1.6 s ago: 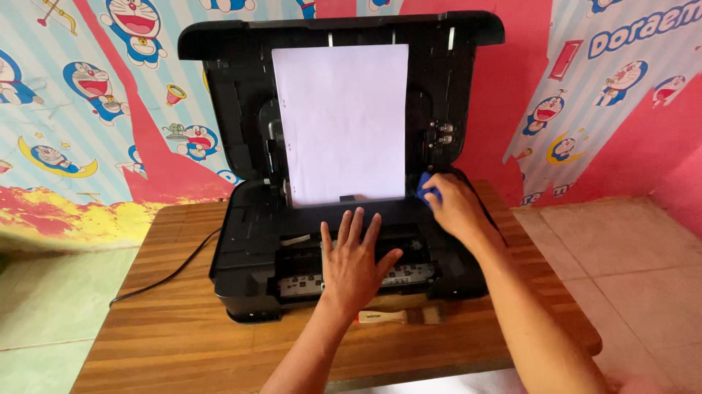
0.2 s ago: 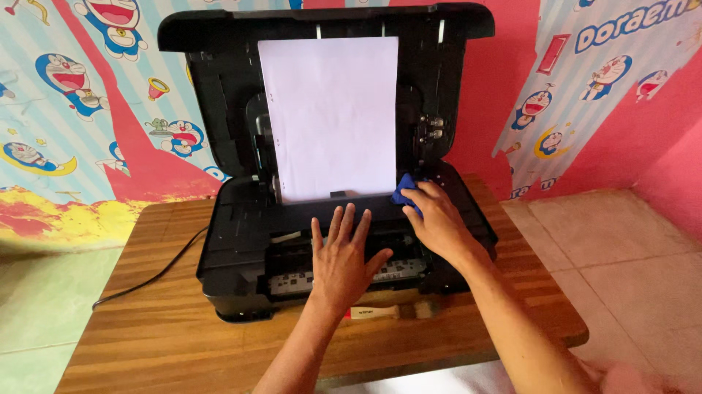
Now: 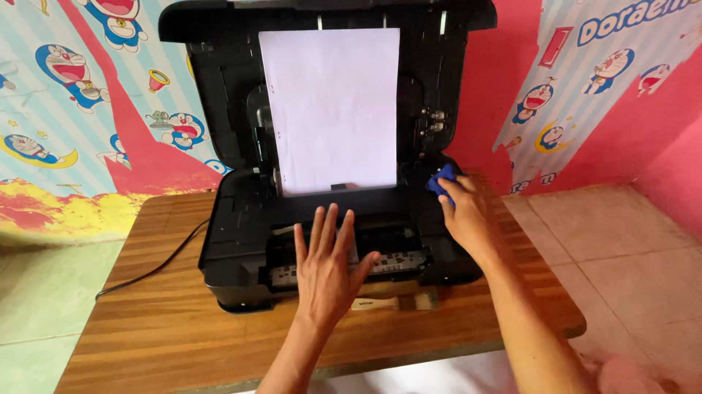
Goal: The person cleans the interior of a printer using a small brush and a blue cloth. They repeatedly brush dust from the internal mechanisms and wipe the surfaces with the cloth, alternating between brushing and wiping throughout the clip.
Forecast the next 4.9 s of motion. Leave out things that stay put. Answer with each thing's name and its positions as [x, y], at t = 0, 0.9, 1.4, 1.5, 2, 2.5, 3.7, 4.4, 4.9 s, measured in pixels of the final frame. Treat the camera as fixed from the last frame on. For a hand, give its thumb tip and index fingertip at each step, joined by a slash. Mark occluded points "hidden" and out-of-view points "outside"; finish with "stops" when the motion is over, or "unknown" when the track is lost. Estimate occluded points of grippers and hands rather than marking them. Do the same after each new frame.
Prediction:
blue cloth: [443, 181] [454, 215] [438, 197] [399, 198] [303, 200] [257, 209] [298, 200] [299, 199] [305, 198]
left hand: [377, 255]/[347, 214] [346, 291]/[313, 256] stops
right hand: [437, 197]/[437, 179] [452, 230]/[453, 209] [437, 207]/[437, 192] [401, 212]/[398, 196] [307, 213]/[303, 198] [266, 221]/[258, 205] [303, 215]/[301, 200] [306, 214]/[301, 198] [313, 211]/[312, 200]

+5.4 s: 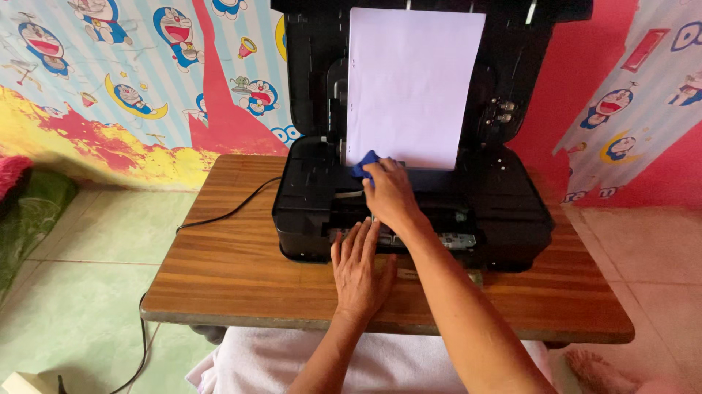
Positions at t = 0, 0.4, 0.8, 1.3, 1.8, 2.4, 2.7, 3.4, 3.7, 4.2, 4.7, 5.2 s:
blue cloth: [366, 165] [410, 163] [363, 164] [341, 164] [336, 163] [358, 163] [410, 164] [374, 163] [388, 163] [363, 161] [363, 162] [346, 164]
right hand: [368, 180]/[368, 169] [412, 175]/[409, 161] [369, 183]/[363, 168] [347, 180]/[342, 164] [342, 180]/[338, 161] [364, 180]/[362, 162] [412, 180]/[408, 164] [377, 180]/[375, 162] [392, 180]/[388, 163] [368, 179]/[363, 161] [368, 179]/[365, 162] [355, 181]/[352, 164]

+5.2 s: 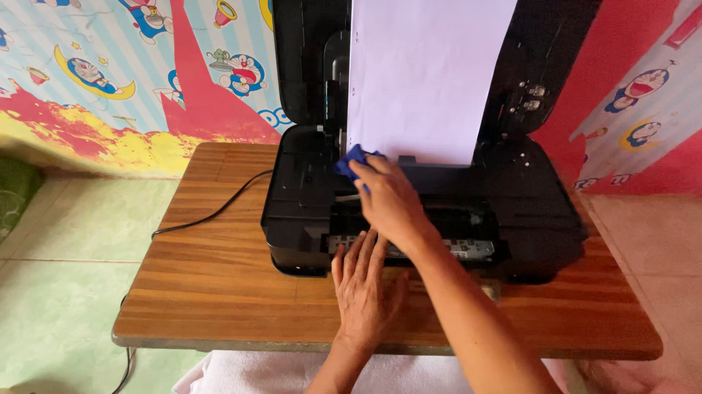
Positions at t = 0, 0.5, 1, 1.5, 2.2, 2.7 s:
blue cloth: [352, 163] [353, 162] [375, 158] [393, 160] [363, 161] [371, 160]
right hand: [362, 184]/[358, 163] [359, 184]/[356, 162] [380, 178]/[377, 159] [394, 179]/[392, 160] [368, 182]/[364, 162] [374, 182]/[373, 161]

